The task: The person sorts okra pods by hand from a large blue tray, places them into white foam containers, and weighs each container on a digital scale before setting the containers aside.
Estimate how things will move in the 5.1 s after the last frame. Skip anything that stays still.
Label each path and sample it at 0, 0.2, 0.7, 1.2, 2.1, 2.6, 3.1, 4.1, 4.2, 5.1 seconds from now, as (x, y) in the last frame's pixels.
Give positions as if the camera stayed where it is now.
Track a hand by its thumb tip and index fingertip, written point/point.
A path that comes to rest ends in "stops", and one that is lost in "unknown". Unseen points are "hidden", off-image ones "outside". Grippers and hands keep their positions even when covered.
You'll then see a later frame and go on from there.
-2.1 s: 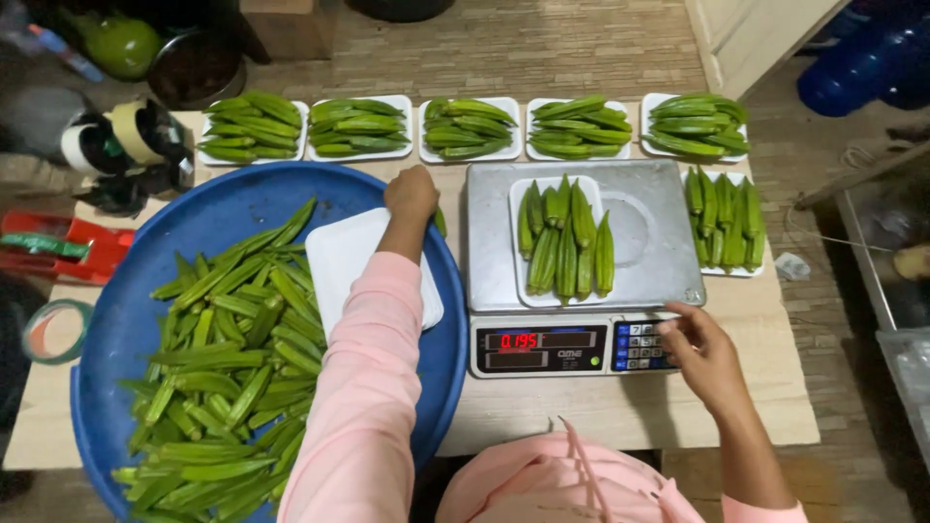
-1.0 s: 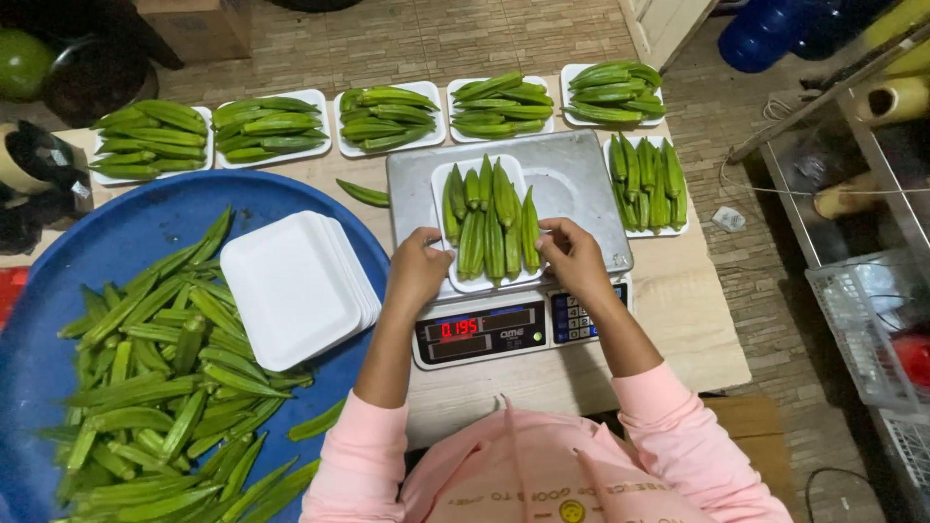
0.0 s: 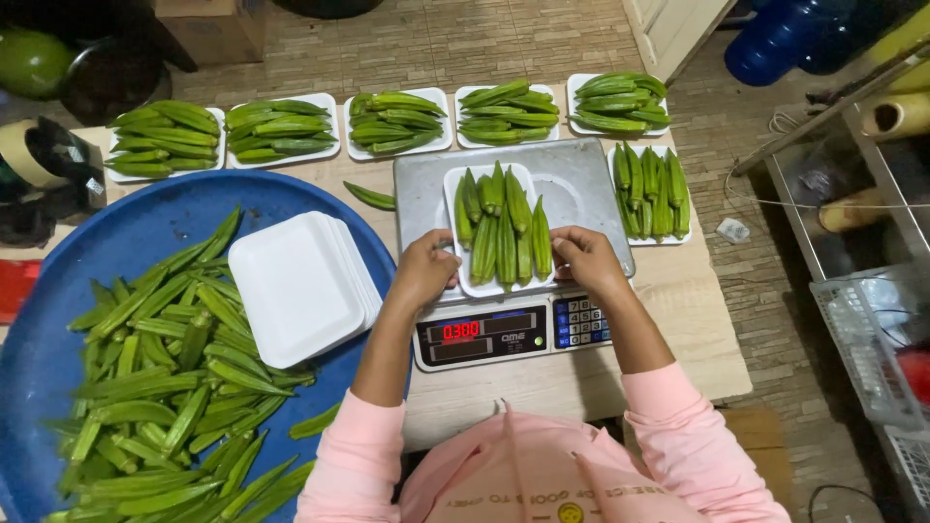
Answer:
white foam tray packed with okra: (498, 230) (543, 238) (703, 311) (672, 322) (694, 312) stops
white foam tray: (296, 289) (296, 289) (296, 289) (296, 289) (298, 285) (379, 261) (531, 226) stops
left hand: (451, 263)/(455, 238) (495, 272)/(498, 245) (658, 330)/(659, 306) (649, 346)/(644, 332) (289, 322)/(245, 320) (338, 324)/(325, 322) (242, 368)/(231, 403) (235, 445)/(228, 434) (250, 438)/(228, 417) (246, 396)/(221, 375)
right hand: (558, 242)/(547, 238) (606, 257)/(594, 249) (770, 337)/(757, 327) (727, 334)/(718, 327) (570, 275)/(560, 261) (465, 310)/(455, 288) (566, 247)/(574, 239) (350, 428)/(336, 416) (355, 428)/(341, 416) (360, 407)/(357, 387)

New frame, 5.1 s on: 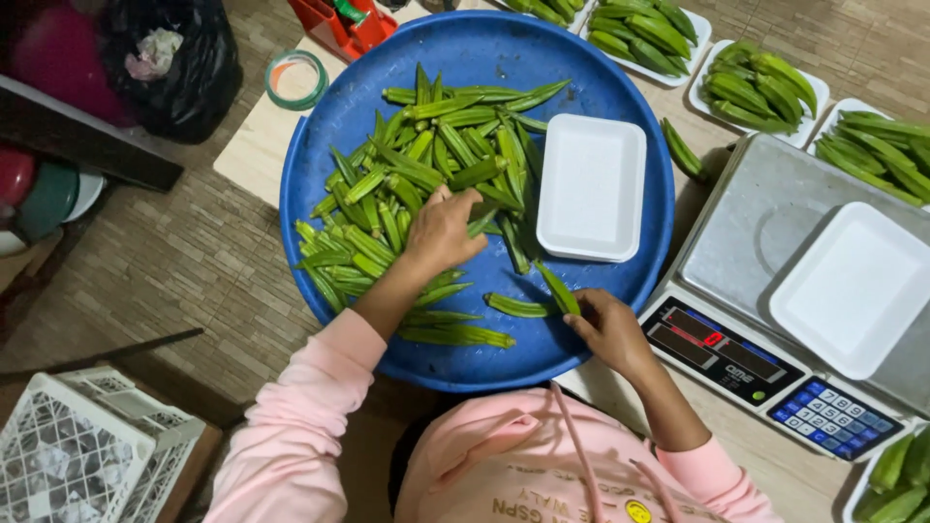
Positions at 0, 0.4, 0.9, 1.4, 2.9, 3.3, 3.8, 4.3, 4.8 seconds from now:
slender okra pod: (558, 288) (532, 294) (564, 279) stops
handful of okra pods: (468, 211) (488, 218) (432, 205) (422, 248) (792, 264) (903, 269) (884, 277) (895, 277) (884, 270)
green okra pod: hidden hidden (514, 235) (498, 210) (872, 311) (900, 296) (922, 298) outside outside
left hand: (481, 241)/(478, 211) (508, 237)/(501, 199) (453, 195)/(439, 187) (422, 229)/(419, 224) (848, 259)/(816, 241) outside/(905, 238) (925, 248)/(884, 236) (922, 252)/(884, 236) (904, 260)/(871, 235)
right hand: (564, 318)/(568, 300) (562, 315)/(561, 296) (516, 275)/(516, 267) (498, 240)/(508, 241) (912, 254)/(906, 269) outside/(926, 259) outside/(929, 287) (857, 299)/(902, 291) (847, 298)/(892, 282)

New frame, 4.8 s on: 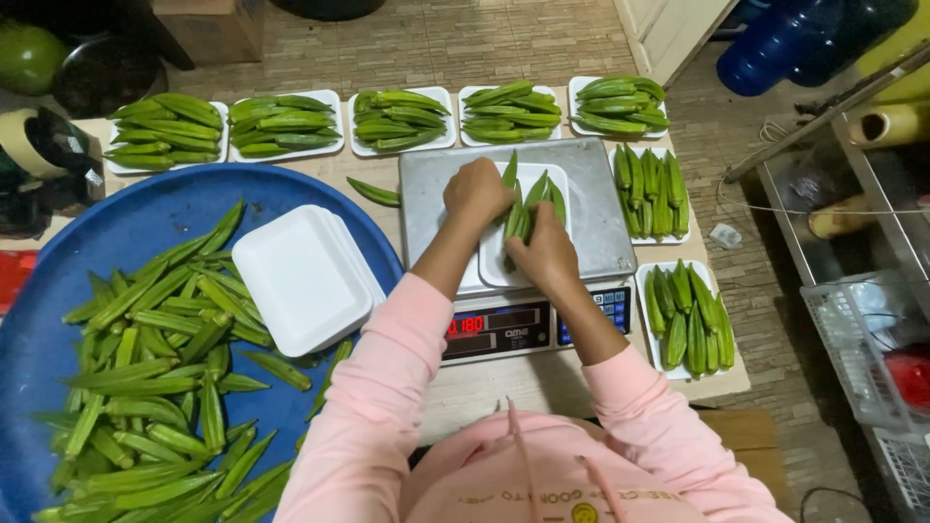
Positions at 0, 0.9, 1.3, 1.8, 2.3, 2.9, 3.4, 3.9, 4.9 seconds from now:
left hand: (516, 199)/(494, 192) (504, 204)/(504, 204) (502, 176)/(502, 175) (503, 167)/(504, 171) (495, 172)/(494, 174) (505, 185)/(499, 184) (511, 159)/(501, 157) (501, 179)/(494, 185) (504, 175)/(495, 178)
right hand: (510, 245)/(530, 213) (548, 251)/(540, 229) (539, 255)/(532, 241) (533, 260)/(531, 246) (534, 260)/(533, 244) (535, 259)/(534, 243) (532, 259)/(529, 243) (529, 257)/(528, 242) (508, 259)/(521, 235)

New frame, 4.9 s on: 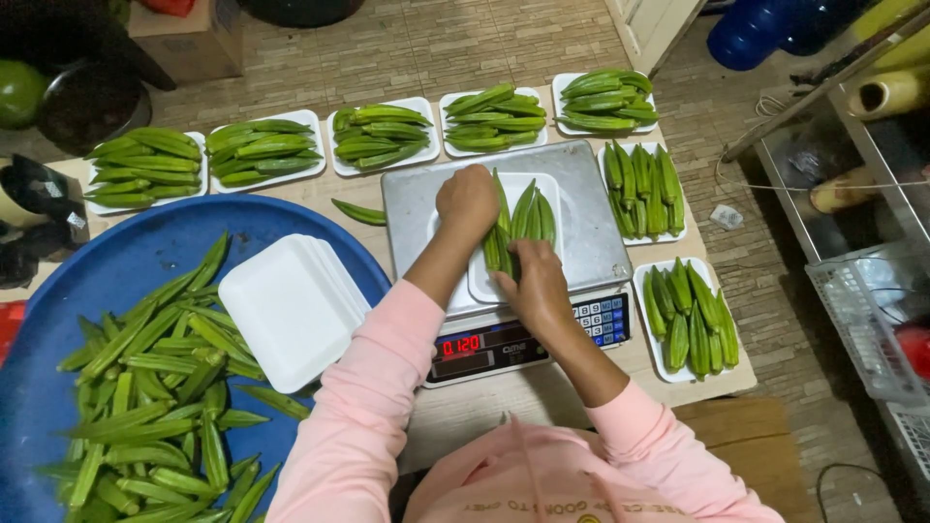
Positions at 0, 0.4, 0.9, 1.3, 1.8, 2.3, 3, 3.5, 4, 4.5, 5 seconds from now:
green okra pod: (546, 218) (546, 218) (546, 218) (546, 218) (545, 209) (545, 215) (531, 205) (531, 206) (559, 178) (548, 213) (547, 211)
left hand: (488, 187)/(479, 191) (489, 191)/(482, 193) (522, 197)/(513, 200) (524, 176)/(496, 178) (496, 193)/(469, 188) (497, 198)/(468, 187) (503, 165)/(478, 165) (511, 159)/(496, 165) (552, 161)/(539, 172) (517, 183)/(513, 187) (517, 234)/(511, 222)
right hand: (497, 275)/(509, 250) (498, 276)/(510, 248) (539, 250)/(555, 236) (517, 270)/(538, 247) (517, 248)/(529, 231) (536, 236)/(551, 221) (530, 227)/(540, 212) (541, 223)/(542, 206) (560, 212)/(564, 207) (561, 233)/(563, 233) (545, 240)/(560, 224)

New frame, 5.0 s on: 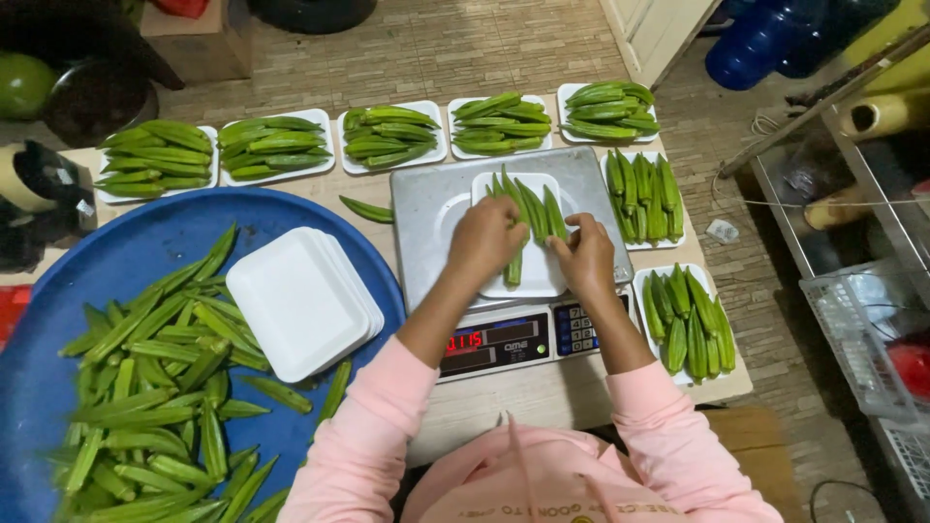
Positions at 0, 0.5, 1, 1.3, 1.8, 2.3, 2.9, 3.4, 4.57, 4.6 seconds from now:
slender okra pod: (336, 391) (336, 391) (336, 391) (336, 391) (333, 396) (344, 411) (347, 406) (521, 290) (528, 252) (528, 253)
handful of okra pods: (513, 225) (508, 202) (507, 211) stops
pair of okra pods: hidden hidden hidden hidden (256, 402) (260, 400) (259, 387) (236, 387) (431, 287) (442, 279)
left hand: (527, 233)/(521, 222) (542, 250)/(542, 217) (525, 268)/(519, 219) (445, 356)/(433, 351) (288, 408)/(274, 413) (289, 410)/(281, 410) (284, 390)/(270, 396) (256, 418)/(245, 406) (443, 313)/(432, 302) (455, 310)/(443, 298)
right hand: (551, 242)/(567, 227) (550, 235)/(561, 229) (567, 229)/(570, 219) (485, 276)/(496, 271) (342, 412)/(329, 409) (358, 404)/(346, 399) (343, 418)/(329, 405) (509, 282)/(515, 277) (539, 248)/(548, 246) (537, 255)/(542, 253)

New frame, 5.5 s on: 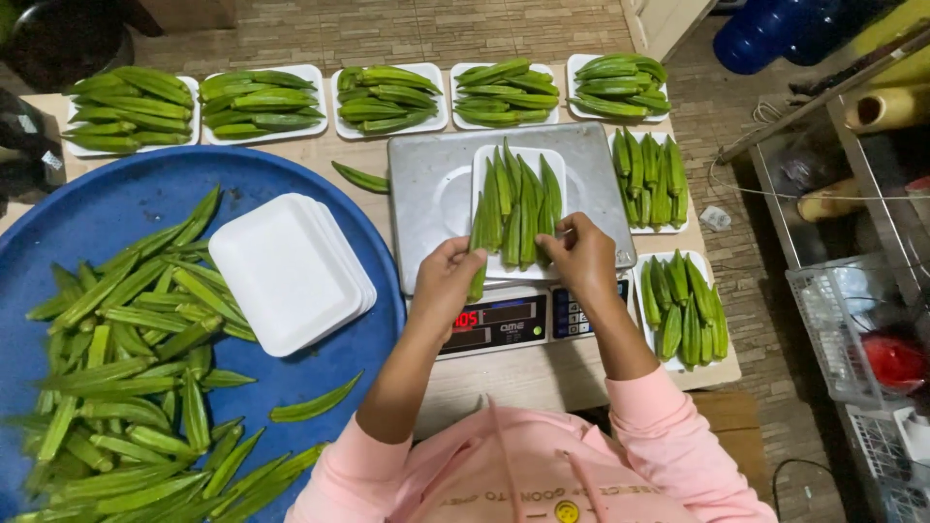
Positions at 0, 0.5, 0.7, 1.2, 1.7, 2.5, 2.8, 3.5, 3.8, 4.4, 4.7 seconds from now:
handful of okra pods: (507, 189) (507, 189) (507, 189) (507, 189) (507, 189) (507, 189) (507, 189) (507, 189) (506, 185) (507, 206) (512, 230)
pair of okra pods: (511, 244) (527, 240) (533, 246) (521, 237) (523, 235) hidden hidden hidden hidden hidden hidden
left hand: (482, 251)/(480, 242) (512, 232)/(499, 217) (547, 230)/(524, 213) (497, 228)/(487, 216) (510, 230)/(493, 212) (509, 230)/(492, 214) (509, 231)/(492, 215) (511, 232)/(494, 215) (513, 219)/(497, 198) (519, 193)/(516, 193) (554, 173)/(552, 172)
right hand: (535, 243)/(555, 234) (573, 237)/(567, 231) (549, 253)/(553, 237) (550, 252)/(555, 241) (541, 251)/(551, 241) (544, 187)/(550, 180) (558, 180)/(562, 186) (540, 250)/(548, 235) (550, 258)/(559, 242) (537, 243)/(539, 232) (553, 244)/(554, 222)

